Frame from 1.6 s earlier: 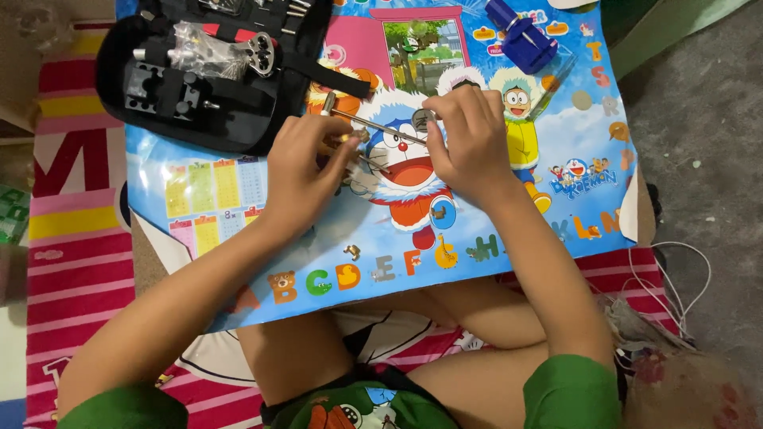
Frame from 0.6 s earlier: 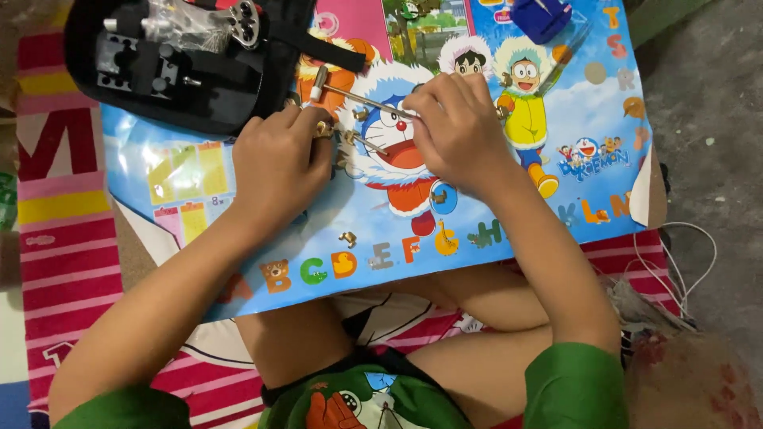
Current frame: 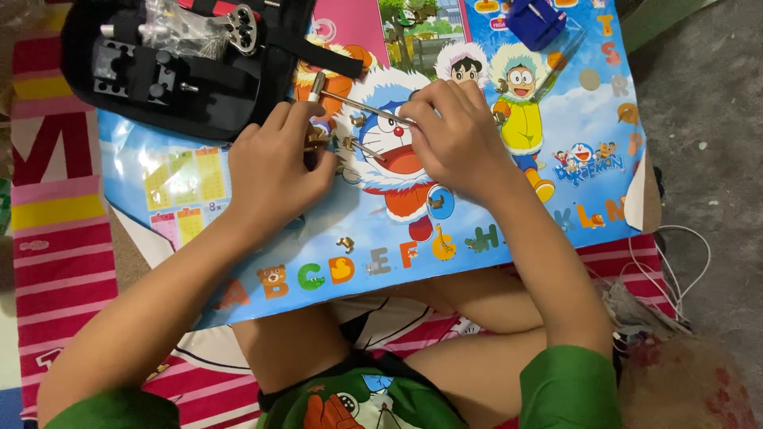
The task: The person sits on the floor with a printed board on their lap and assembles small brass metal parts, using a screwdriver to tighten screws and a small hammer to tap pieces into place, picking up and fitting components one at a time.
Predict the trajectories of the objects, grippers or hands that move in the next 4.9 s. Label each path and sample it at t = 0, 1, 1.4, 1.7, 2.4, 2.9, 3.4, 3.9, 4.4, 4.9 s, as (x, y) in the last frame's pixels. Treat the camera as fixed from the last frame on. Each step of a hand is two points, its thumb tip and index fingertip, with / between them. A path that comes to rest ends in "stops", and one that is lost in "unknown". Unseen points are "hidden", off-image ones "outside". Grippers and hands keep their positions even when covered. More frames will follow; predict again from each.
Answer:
small brass metal part: (316, 138) (315, 139) (315, 139) (305, 125) (305, 127) (314, 136) (312, 143) (317, 141) (322, 138) (350, 167)
left hand: (323, 149)/(318, 109) (342, 142)/(315, 90) (340, 139)/(305, 107) (322, 122)/(299, 114) (316, 137)/(301, 115) (329, 146)/(317, 124) (324, 142)/(319, 115) (327, 140)/(332, 135) (339, 145)/(336, 132) (362, 179)/(360, 153)
right hand: (418, 120)/(405, 113) (421, 115)/(413, 118) (420, 120)/(412, 117) (420, 120)/(412, 117) (415, 121)/(409, 123) (424, 125)/(418, 124) (420, 119)/(421, 114) (407, 129)/(417, 116) (414, 128)/(439, 124) (376, 183)/(381, 170)

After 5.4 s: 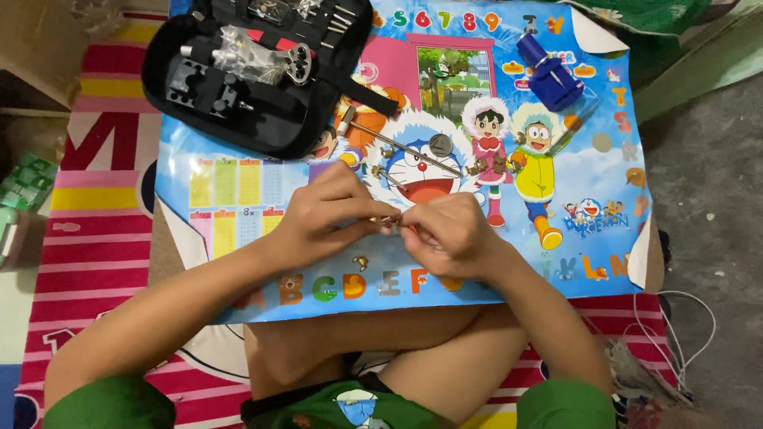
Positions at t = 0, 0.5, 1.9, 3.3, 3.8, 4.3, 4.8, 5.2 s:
small brass metal part: (387, 220) (383, 207) (393, 215) (387, 216) (387, 213) (388, 210) (350, 157) (356, 166)
left hand: (386, 223)/(394, 212) (395, 216)/(396, 196) (387, 207)/(382, 215) (384, 225)/(376, 224) (355, 185)/(356, 191) (388, 217)/(378, 213) (353, 160)/(351, 167) (369, 177)/(359, 181)
right hand: (406, 221)/(402, 227) (405, 213)/(405, 226) (382, 252)/(411, 219) (400, 210)/(411, 233) (405, 218)/(422, 245) (400, 217)/(412, 230) (423, 212)/(429, 241) (429, 206)/(427, 217)

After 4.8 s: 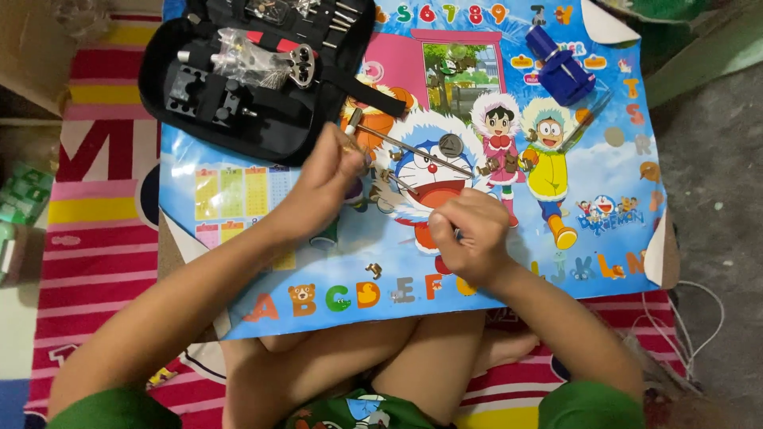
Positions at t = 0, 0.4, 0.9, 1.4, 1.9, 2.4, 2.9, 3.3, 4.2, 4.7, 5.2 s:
small brass metal part: (361, 155) (367, 163) (398, 186) (398, 189) (399, 187) (399, 184) (400, 188) (400, 193) (401, 193) (393, 191) (398, 187)
left hand: (364, 158)/(362, 165) (380, 174)/(370, 178) (385, 198)/(395, 187) (392, 199)/(401, 178) (392, 198)/(402, 181) (388, 196)/(396, 172) (389, 201)/(397, 176) (390, 205)/(397, 174) (393, 196)/(390, 169) (385, 197)/(383, 173) (383, 194)/(390, 179)
right hand: (436, 207)/(442, 236) (441, 200)/(439, 211) (435, 175)/(433, 174) (434, 173)/(433, 171) (431, 174)/(431, 172) (428, 176)/(431, 175) (429, 177)/(431, 176) (428, 178)/(432, 179) (432, 184)/(438, 187) (441, 182)/(442, 187) (435, 187)/(433, 189)

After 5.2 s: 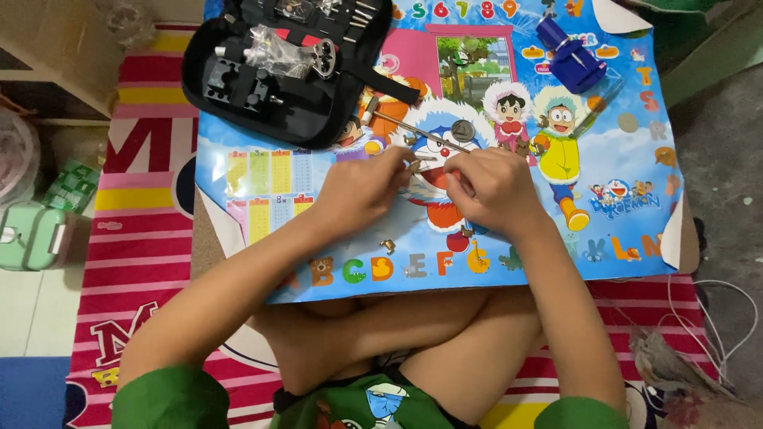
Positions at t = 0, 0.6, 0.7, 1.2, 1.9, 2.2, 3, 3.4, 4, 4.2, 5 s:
small brass metal part: (414, 167) (417, 171) (419, 173) (416, 174) (432, 186) (432, 188) (407, 163) (416, 179) (414, 188) (415, 183) (393, 183)
left hand: (399, 174)/(406, 159) (406, 178)/(413, 166) (409, 184)/(414, 170) (402, 178)/(405, 173) (398, 186)/(415, 183) (399, 189)/(415, 189) (394, 162)/(402, 171) (403, 173)/(404, 174) (410, 184)/(399, 188) (412, 182)/(398, 198) (392, 163)/(382, 186)
right hand: (449, 167)/(447, 169) (438, 183)/(422, 166) (437, 185)/(421, 167) (434, 185)/(421, 172) (436, 207)/(442, 191) (432, 203)/(446, 194) (438, 183)/(432, 169) (430, 187)/(430, 188) (425, 195)/(423, 200) (418, 201)/(431, 214) (416, 194)/(428, 204)

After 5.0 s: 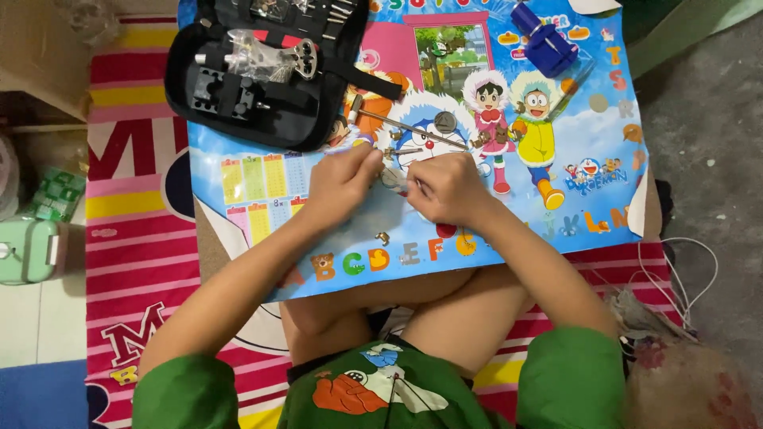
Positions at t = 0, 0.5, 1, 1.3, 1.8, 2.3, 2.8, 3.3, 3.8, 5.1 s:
small brass metal part: (384, 170) (399, 173) (403, 175) (388, 159) (401, 152) (397, 157) (392, 159) hidden hidden hidden
left hand: (382, 151)/(373, 173) (397, 169)/(384, 183) (397, 170)/(390, 186) (385, 153)/(380, 174) (399, 167)/(390, 179) (401, 168)/(389, 184) (399, 176)/(384, 189) (397, 176)/(382, 186) (402, 180)/(387, 191) (390, 169)/(377, 184)
right hand: (408, 181)/(420, 189) (402, 178)/(429, 198) (405, 182)/(433, 202) (447, 163)/(444, 168) (471, 304)/(523, 300) (515, 230)/(549, 224) (519, 232)/(541, 246) (446, 295)/(463, 277) (527, 257)/(530, 241) (436, 290)/(453, 283)

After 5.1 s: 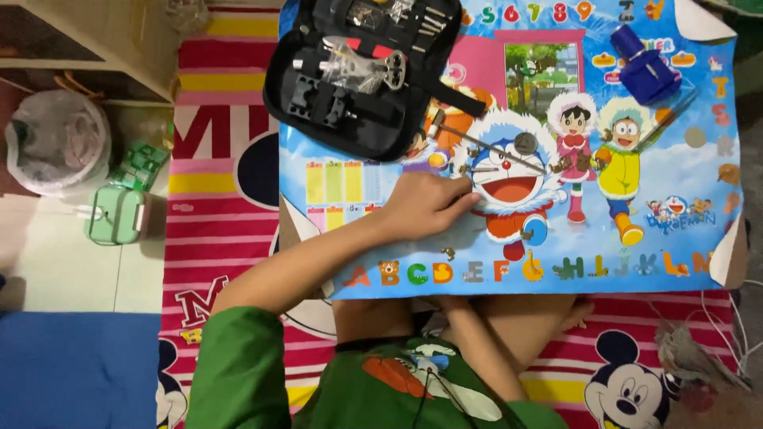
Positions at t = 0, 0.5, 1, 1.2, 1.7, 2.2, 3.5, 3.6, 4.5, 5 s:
small brass metal part: hidden hidden hidden hidden hidden (436, 164) (428, 152) (424, 143) (438, 162) (432, 158)
left hand: (475, 195)/(456, 205) (459, 189)/(451, 190) (454, 171)/(445, 188) (444, 167)/(438, 188) (426, 160)/(429, 167) (433, 164)/(439, 163) (425, 146)/(429, 147) (423, 139)/(427, 139) (435, 163)/(435, 162) (434, 159)/(432, 155)
right hand: (482, 296)/(499, 291) (443, 334)/(449, 330) (441, 296)/(439, 307) (439, 326)/(433, 318) (516, 179)/(516, 206) (444, 161)/(444, 162) (456, 157)/(470, 159) (481, 145)/(488, 142) (471, 171)/(473, 164) (465, 174)/(452, 159)

